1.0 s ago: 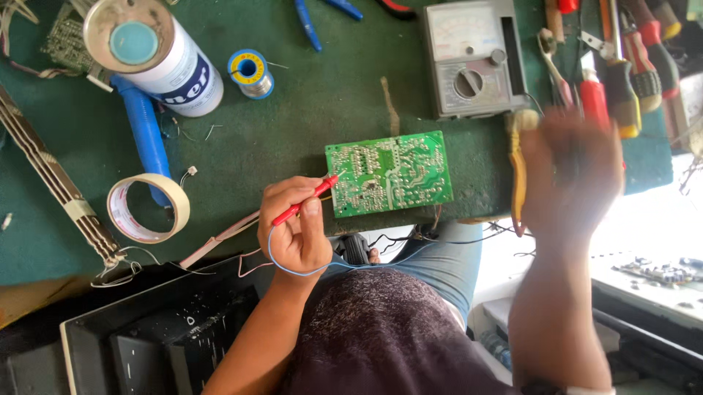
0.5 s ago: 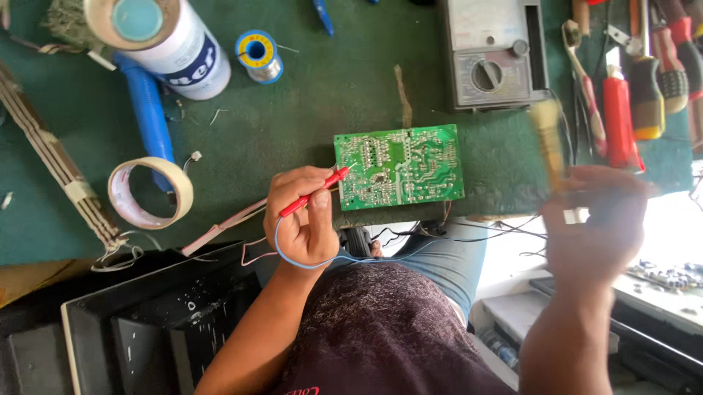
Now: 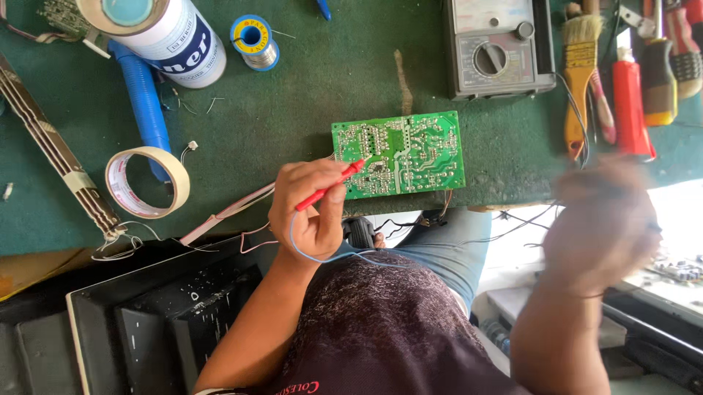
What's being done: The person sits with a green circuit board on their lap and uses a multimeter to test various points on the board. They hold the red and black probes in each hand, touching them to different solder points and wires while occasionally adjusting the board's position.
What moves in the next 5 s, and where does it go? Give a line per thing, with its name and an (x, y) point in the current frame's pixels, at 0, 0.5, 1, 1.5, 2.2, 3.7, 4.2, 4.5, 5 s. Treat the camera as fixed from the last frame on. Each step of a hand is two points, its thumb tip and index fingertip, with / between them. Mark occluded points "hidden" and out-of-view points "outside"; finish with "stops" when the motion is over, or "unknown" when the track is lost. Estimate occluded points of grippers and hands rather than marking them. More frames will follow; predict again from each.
green circuit board: (399, 155) (399, 155) (402, 151) (407, 130) (409, 127) (402, 153) stops
red multimeter probe: (332, 184) (302, 189) (317, 197) (309, 125) (306, 128) (342, 193) (384, 178) (394, 174) (400, 172)
black multimeter probe: hidden (518, 198) (508, 194) (547, 129) (551, 124) (531, 191) (495, 175) (474, 183) (467, 183)
left hand: (335, 187)/(335, 178) (321, 203)/(321, 191) (340, 196)/(337, 197) (329, 133)/(324, 135) (328, 135)/(320, 138) (353, 192)/(364, 175) (392, 179)/(398, 166) (405, 175)/(410, 162) (411, 174)/(416, 162)
right hand: (602, 183)/(577, 169) (481, 186)/(496, 188) (469, 184)/(492, 187) (501, 121)/(532, 114) (498, 115)/(532, 106) (527, 179)/(504, 171) (479, 173)/(479, 171) (461, 185)/(463, 180) (459, 183)/(455, 180)

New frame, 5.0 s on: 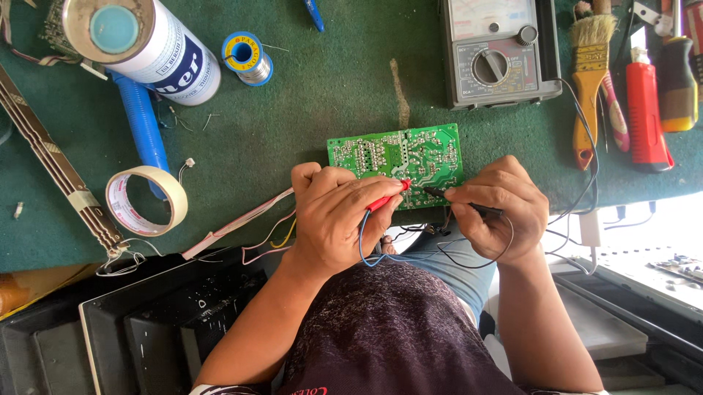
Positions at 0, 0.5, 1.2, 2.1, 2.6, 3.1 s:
black multimeter probe: (461, 202) (463, 201) (465, 200) (466, 201) (471, 202) (490, 212)
right hand: (452, 202)/(449, 198) (452, 200)/(450, 199) (455, 202)/(449, 198) (454, 202)/(447, 197) (454, 200)/(448, 197) (480, 214)/(474, 205)

